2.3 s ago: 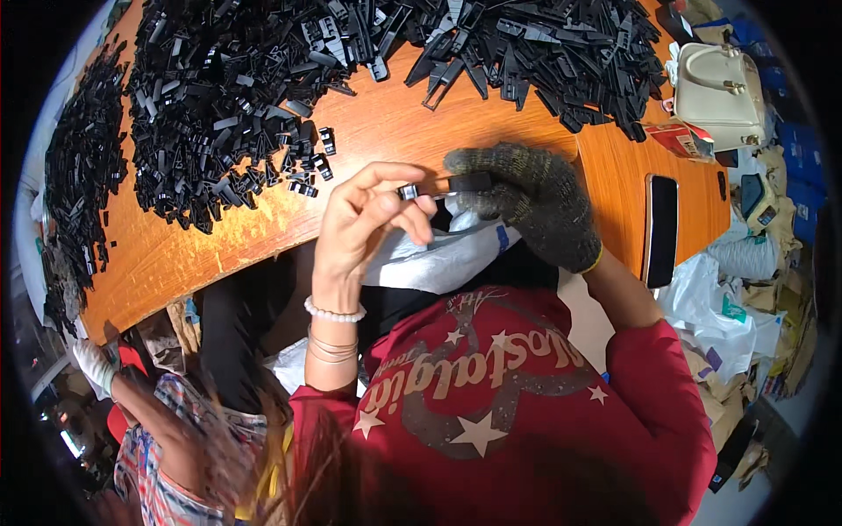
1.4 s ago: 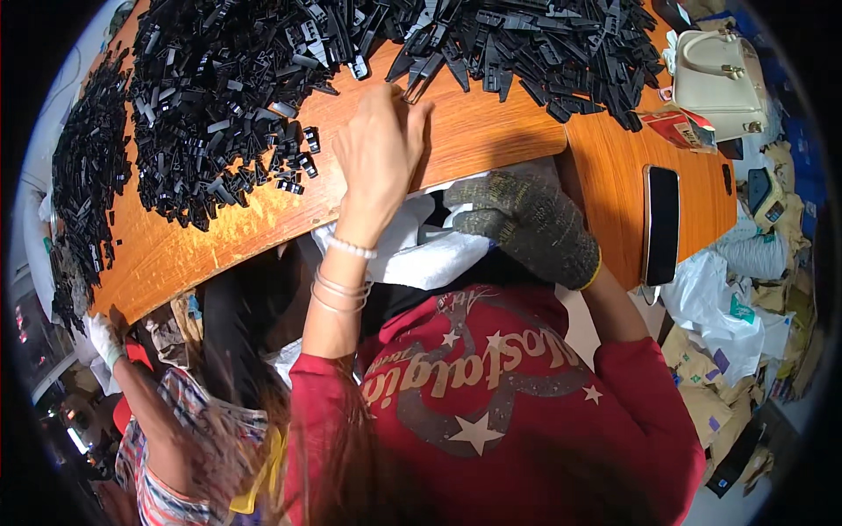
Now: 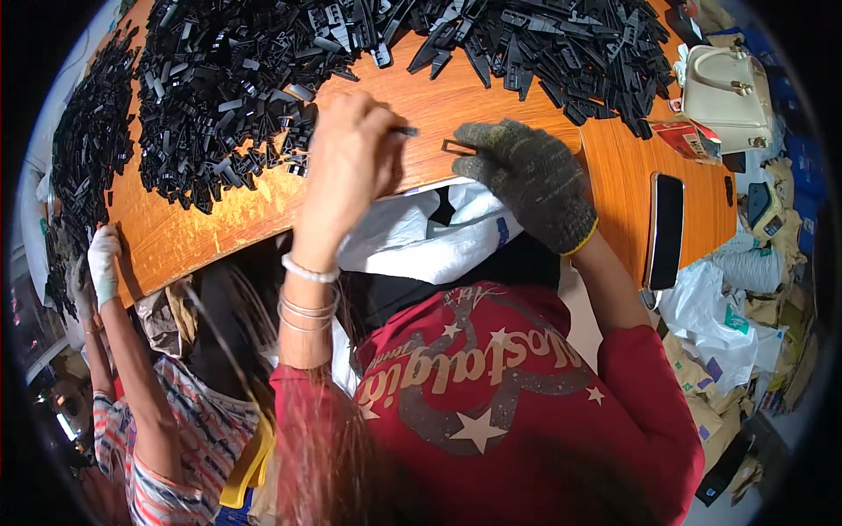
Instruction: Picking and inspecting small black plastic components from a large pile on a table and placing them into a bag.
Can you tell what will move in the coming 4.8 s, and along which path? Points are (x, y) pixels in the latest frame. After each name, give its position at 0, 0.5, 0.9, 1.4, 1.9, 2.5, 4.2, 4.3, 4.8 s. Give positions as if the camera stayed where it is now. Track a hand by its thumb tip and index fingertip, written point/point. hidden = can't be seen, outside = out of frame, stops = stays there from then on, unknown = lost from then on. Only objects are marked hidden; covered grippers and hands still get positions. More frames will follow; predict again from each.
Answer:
long black plastic loop piece: (467, 149) (460, 145) (454, 150) (445, 157) (477, 177) hidden hidden hidden hidden
small black plastic clip: (403, 131) (433, 147) (431, 154) (428, 163) (458, 177) hidden hidden hidden hidden
long black plastic loop piece: hidden hidden hidden hidden hidden (435, 85) (469, 129) (468, 133) (443, 139)
left hand: (387, 136)/(386, 124) (429, 156)/(426, 142) (430, 170)/(428, 152) (414, 163)/(418, 147) (449, 166)/(437, 162) (422, 106)/(409, 116) (423, 141)/(413, 134) (426, 142)/(418, 137) (426, 151)/(422, 136)
right hand: (472, 171)/(468, 147) (461, 161)/(455, 133) (454, 178)/(453, 163) (466, 173)/(455, 132) (477, 208)/(457, 170) (485, 172)/(479, 139) (460, 150)/(466, 122) (460, 148)/(463, 122) (447, 157)/(452, 128)

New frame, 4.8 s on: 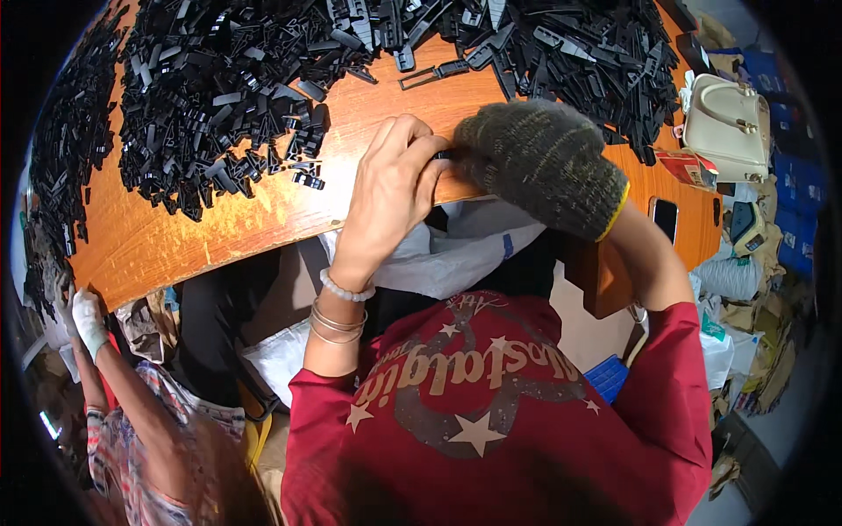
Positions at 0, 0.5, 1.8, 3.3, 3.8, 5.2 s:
long black plastic loop piece: (435, 74) (435, 74) (434, 71) (530, 155) (524, 158) (487, 160)
small black plastic clip: hidden hidden hidden hidden (375, 119) (463, 159)
left hand: (443, 164)/(441, 149) (436, 165)/(434, 153) (420, 88)/(410, 78) (380, 179)/(374, 173) (372, 124)/(362, 116) (454, 179)/(457, 163)
right hand: (466, 173)/(472, 143) (452, 194)/(457, 160) (489, 243)/(473, 210) (523, 175)/(519, 132) (514, 181)/(514, 138) (497, 179)/(494, 143)

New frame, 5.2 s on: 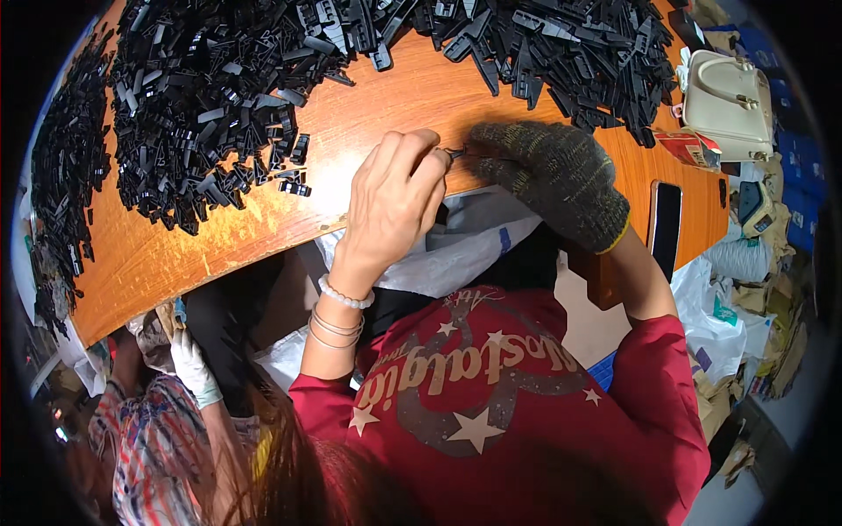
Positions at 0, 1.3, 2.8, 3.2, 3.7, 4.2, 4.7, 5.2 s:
long black plastic loop piece: (474, 153) hidden (492, 192) hidden hidden hidden hidden hidden
small black plastic clip: (449, 154) (457, 164) (472, 190) hidden hidden hidden hidden hidden
bunch of long black plastic pieces: hidden hidden hidden (523, 41) (507, 18) (475, 67) (476, 82) (478, 83)
left hand: (441, 174)/(442, 158) (453, 171)/(452, 159) (463, 186)/(448, 172) (451, 139)/(445, 139) (579, 62)/(572, 12) (529, 84)/(518, 46) (469, 123)/(487, 85) (409, 137)/(398, 105)
right hand: (485, 171)/(481, 135) (495, 176)/(484, 150) (503, 219)/(484, 172) (512, 221)/(499, 190) (531, 160)/(529, 133) (497, 169)/(478, 149) (490, 187)/(478, 163) (493, 186)/(486, 157)

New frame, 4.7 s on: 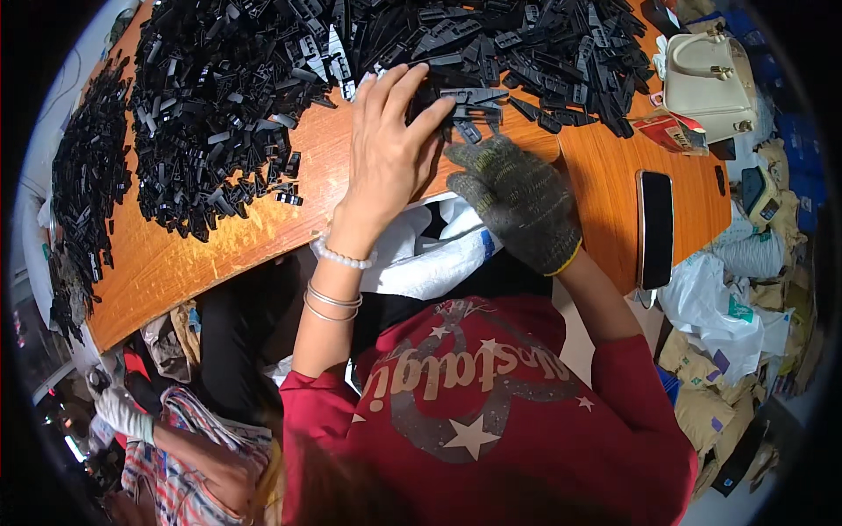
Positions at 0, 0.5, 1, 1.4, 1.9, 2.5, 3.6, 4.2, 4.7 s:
long black plastic loop piece: hidden (387, 136) (433, 184) (440, 183) (438, 187) hidden (452, 213) hidden hidden
small black plastic clip: hidden hidden hidden (331, 199) (408, 190) hidden (433, 213) hidden hidden
long black plastic loop piece: hidden (415, 136) (415, 136) (415, 136) (415, 136) (415, 136) (415, 136) (413, 166) (419, 187)
left hand: (443, 133)/(452, 95) (385, 148)/(375, 122) (340, 212)/(333, 193) (333, 211)/(326, 200) (399, 200)/(399, 188) (406, 209)/(404, 184) (422, 203)/(420, 201) (409, 189)/(395, 189) (297, 181)/(283, 194)
right hand: (468, 191)/(455, 169) (468, 189)/(459, 162) (441, 214)/(432, 167) (449, 211)/(437, 172) (438, 201)/(430, 174) (439, 206)/(422, 187) (462, 229)/(443, 195) (459, 187)/(445, 144) (436, 211)/(417, 166)

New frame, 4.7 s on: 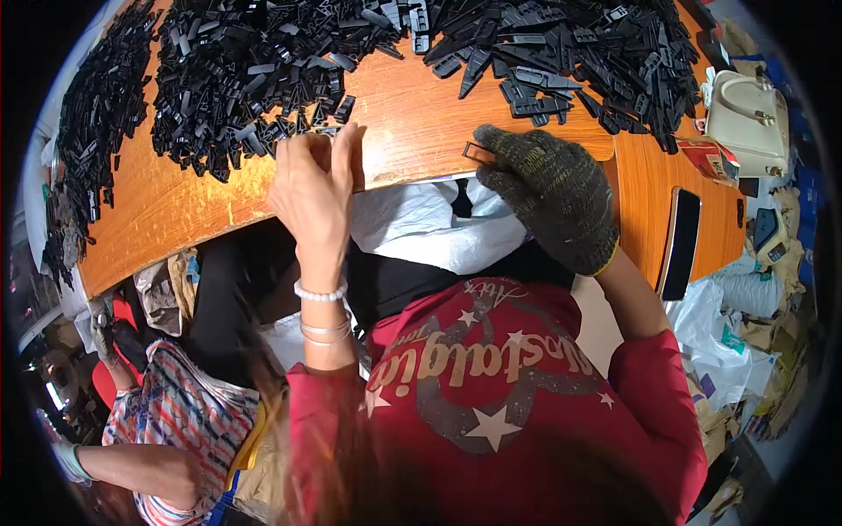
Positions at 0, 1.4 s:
left hand: (339, 130)/(320, 142) (416, 168)/(419, 153)
right hand: (490, 185)/(481, 135) (450, 181)/(439, 163)

